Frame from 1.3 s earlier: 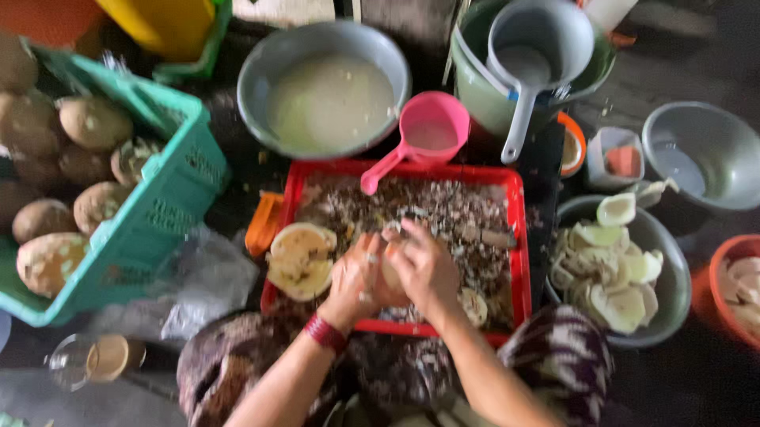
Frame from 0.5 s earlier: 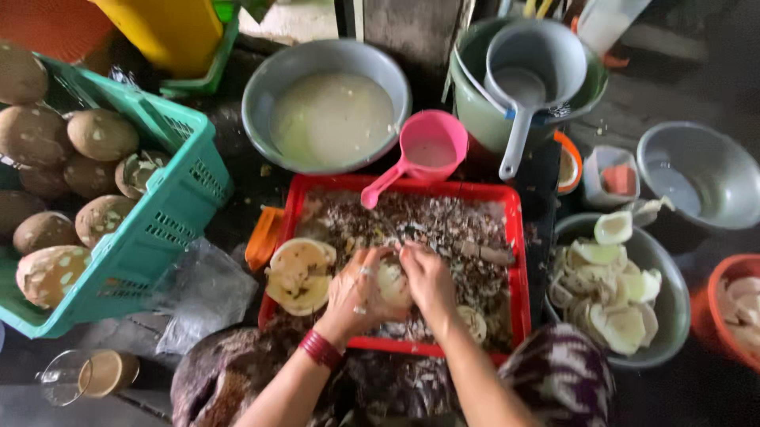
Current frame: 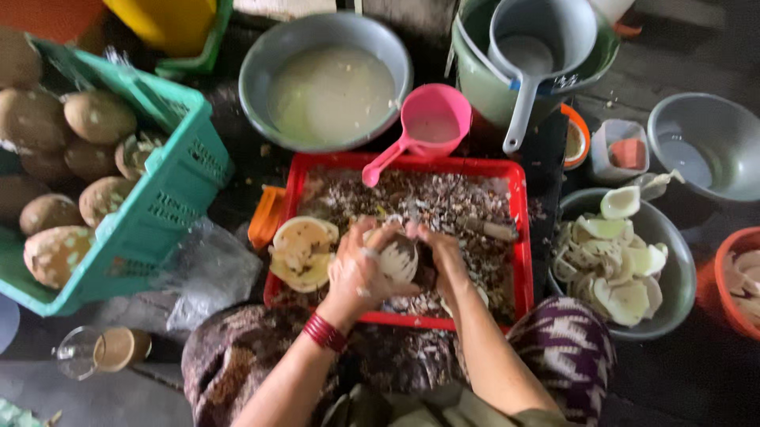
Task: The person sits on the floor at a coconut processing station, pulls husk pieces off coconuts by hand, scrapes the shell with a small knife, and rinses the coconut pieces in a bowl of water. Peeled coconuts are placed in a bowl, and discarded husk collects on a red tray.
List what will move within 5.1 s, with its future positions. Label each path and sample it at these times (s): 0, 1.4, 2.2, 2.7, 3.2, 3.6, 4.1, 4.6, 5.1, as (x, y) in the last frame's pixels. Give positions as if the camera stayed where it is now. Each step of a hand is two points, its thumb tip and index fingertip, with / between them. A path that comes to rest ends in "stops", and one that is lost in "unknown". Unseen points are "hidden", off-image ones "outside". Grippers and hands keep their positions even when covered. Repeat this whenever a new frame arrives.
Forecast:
small dark peeler: (414, 221) (424, 243) hidden hidden (422, 224) (408, 239) (399, 234) (390, 229) (441, 230)
left hand: (409, 293)/(395, 228) (410, 300)/(396, 229) (405, 292)/(394, 229) (403, 289)/(388, 231) (404, 298)/(359, 234) (399, 311)/(384, 232) (411, 290)/(390, 235) (406, 289)/(387, 233) (399, 290)/(390, 234)
right hand: (416, 237)/(405, 243) (414, 238)/(405, 249) (407, 230)/(396, 233) (421, 230)/(407, 236) (431, 236)/(420, 232) (422, 250)/(409, 251) (404, 244)/(406, 236) (406, 246)/(406, 235) (475, 227)/(474, 212)

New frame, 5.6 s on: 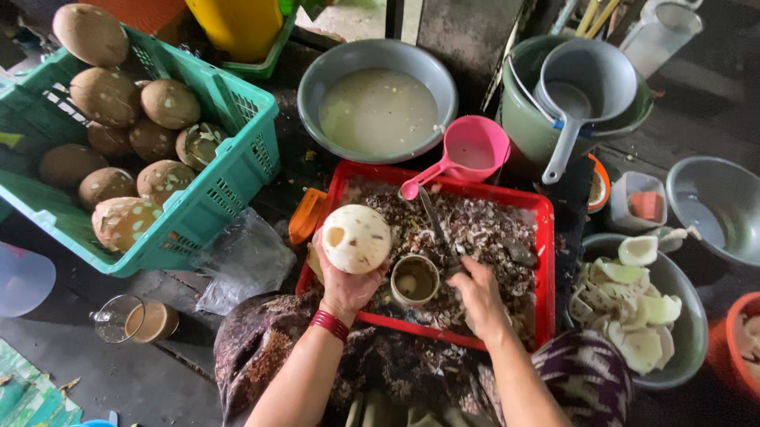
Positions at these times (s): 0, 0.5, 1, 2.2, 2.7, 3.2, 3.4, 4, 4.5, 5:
peeled white coconut: (356, 238) (397, 234) (398, 235) (377, 234) (386, 238) (356, 213) (370, 224) (390, 240) (390, 235) (413, 260)
knife with wooden handle: (442, 235) (417, 244) (412, 247) (456, 246) (419, 252) (419, 241) (423, 230) (410, 246) (440, 262) (480, 284)
left hand: (317, 228)/(360, 216) (362, 219)/(384, 213) (365, 219)/(398, 216) (343, 207)/(382, 211) (355, 223)/(377, 215) (325, 220)/(351, 195) (340, 225)/(361, 204) (391, 254)/(370, 208) (374, 244)/(373, 214) (426, 282)/(416, 230)
right hand: (452, 274)/(456, 259) (433, 285)/(439, 292) (425, 281)/(420, 286) (436, 290)/(426, 292) (413, 271)/(420, 266) (422, 288)/(424, 278) (423, 282)/(418, 267) (414, 275)/(421, 269) (447, 269)/(461, 227) (417, 301)/(415, 236)

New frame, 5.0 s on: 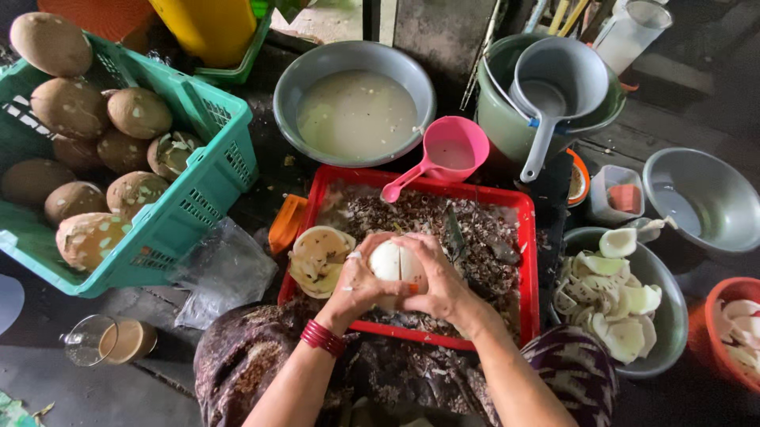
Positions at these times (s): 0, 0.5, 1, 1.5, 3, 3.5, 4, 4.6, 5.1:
peeled white coconut: (397, 266) (354, 273) (399, 253) (389, 220) (385, 243) (385, 246) (390, 238) (391, 235) (384, 235)
long metal scraper: hidden hidden hidden hidden (472, 224) (572, 210) (456, 259) (462, 260) (462, 273)
white coconut flesh piece: hidden hidden hidden (459, 210) (430, 225) stops
white coconut flesh piece: hidden (432, 258) (508, 224) stops
left hand: (410, 288)/(398, 235) (334, 266)/(367, 245) (375, 252)/(388, 224) (370, 229)/(395, 209) (367, 227)/(381, 215) (373, 235)/(381, 221) (370, 224)/(377, 209) (363, 220)/(379, 206) (367, 216)/(380, 204)
right hand: (403, 307)/(397, 241) (458, 267)/(418, 226) (420, 267)/(421, 234) (454, 235)/(445, 207) (460, 230)/(458, 219) (556, 206)/(544, 183) (427, 240)/(426, 239) (428, 246)/(427, 245) (431, 254)/(430, 263)

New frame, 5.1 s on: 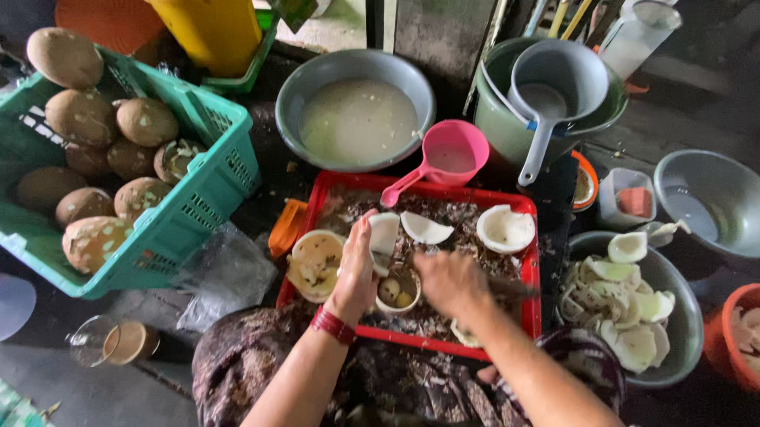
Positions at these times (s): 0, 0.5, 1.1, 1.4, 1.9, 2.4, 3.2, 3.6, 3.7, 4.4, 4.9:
peeled white coconut: (382, 240) (386, 230) (392, 226) (374, 224) (376, 225) hidden hidden hidden hidden hidden (362, 225)
long metal scraper: (463, 278) (457, 282) (456, 254) (471, 252) (469, 232) (484, 235) (455, 287) (467, 268) (473, 264) (453, 283) (530, 231)
white coconut flesh piece: (425, 229) (425, 229) (425, 229) (425, 229) (429, 232) (397, 229) (390, 225) (393, 235) (394, 234) (394, 220) (385, 240)
left hand: (365, 221)/(379, 209) (369, 214)/(382, 199) (367, 205)/(388, 195) (363, 211)/(370, 202) (371, 215)/(366, 205) (373, 216)/(400, 206) (371, 216)/(395, 223) (372, 216)/(400, 228) (372, 214)/(399, 227) (377, 203)/(397, 208) (375, 235)/(372, 215)
right hand: (432, 258)/(431, 268) (433, 255)/(430, 257) (424, 252)/(421, 249) (434, 251)/(442, 247) (443, 224)/(456, 227) (451, 213)/(440, 212) (433, 253)/(420, 239) (427, 254)/(420, 239) (425, 247)/(421, 230) (425, 264)/(421, 262) (518, 226)/(532, 218)

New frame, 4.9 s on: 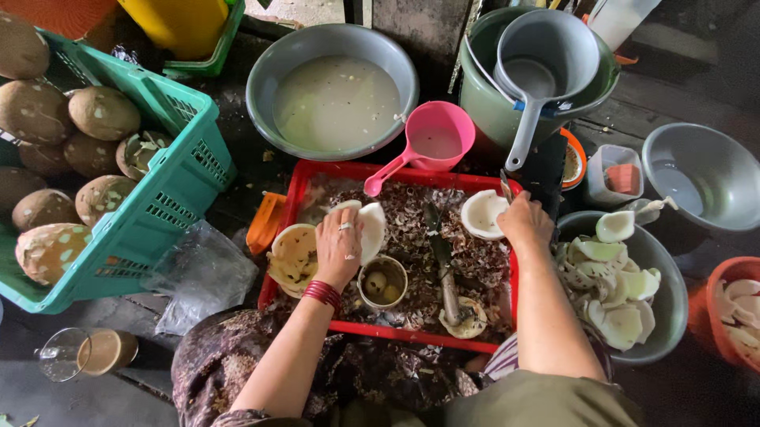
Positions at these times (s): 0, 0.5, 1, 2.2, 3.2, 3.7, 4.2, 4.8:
long metal scraper: (519, 213) (496, 209) (480, 210) (484, 208) (455, 264) (451, 273) (447, 271) (454, 247)
white coconut flesh piece: (370, 230) (344, 225) stops
white coconut flesh piece: (484, 215) (457, 214) (410, 229) (361, 232) (376, 223) (380, 225) (385, 222) (390, 214)
left hand: (361, 224)/(356, 204) (421, 236)/(397, 213) (395, 227)/(393, 203) (356, 247)/(359, 212) (367, 217)/(376, 207) (361, 215)/(377, 205) (349, 215)/(384, 213) (366, 202)/(379, 188)
right hand: (507, 209)/(521, 200) (477, 206)/(488, 190) (447, 220)/(441, 190) (458, 215)/(464, 200) (421, 239)/(414, 235) (406, 250)/(408, 254) (406, 236)/(408, 244) (402, 233)/(407, 235)

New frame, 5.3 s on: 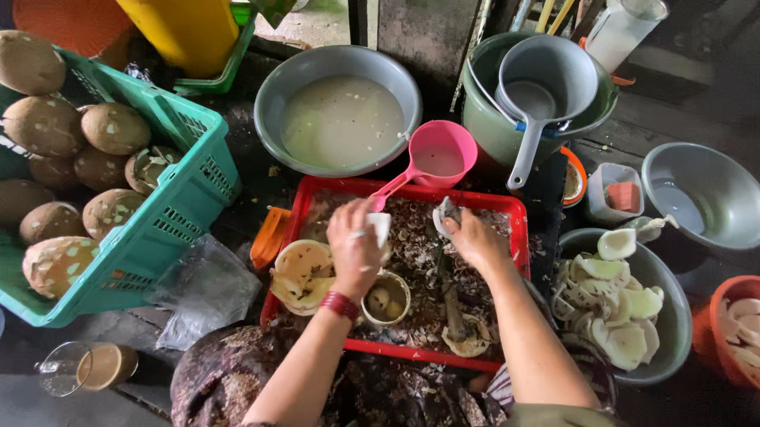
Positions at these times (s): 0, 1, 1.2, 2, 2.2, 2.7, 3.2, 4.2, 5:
peeled white coconut: (341, 241) (341, 241) (341, 241) (341, 241) (341, 241) (341, 241) (341, 241) (341, 241) (303, 197)
long metal scraper: (469, 235) (432, 271) (467, 262) (465, 279) (456, 282) (456, 271) (454, 284) (493, 253) (493, 253)
white coconut flesh piece: hidden (352, 235) (352, 235) (352, 235) (352, 235) (352, 235) (352, 235) (352, 235) (331, 211)
white coconut flesh piece: (376, 228) hidden hidden hidden hidden hidden hidden (372, 232) (348, 216)
white coconut flesh piece: (445, 218) (393, 223) (371, 235) (378, 234) (385, 232) (383, 234) (387, 229) (325, 219) (344, 206)
left hand: (375, 226)/(375, 200) (371, 211)/(392, 202) (358, 216)/(374, 213) (367, 217)/(380, 215) (368, 216)/(385, 212) (359, 213)/(394, 216) (355, 216)/(386, 220) (324, 210)/(326, 206) (332, 230)/(340, 220)
right hand: (446, 218)/(461, 221) (404, 241)/(408, 253) (405, 245)/(416, 240) (417, 262)/(412, 260) (424, 253)/(425, 253) (413, 255)/(417, 263) (406, 242)/(411, 246) (415, 232)/(434, 220) (357, 202)/(367, 186)

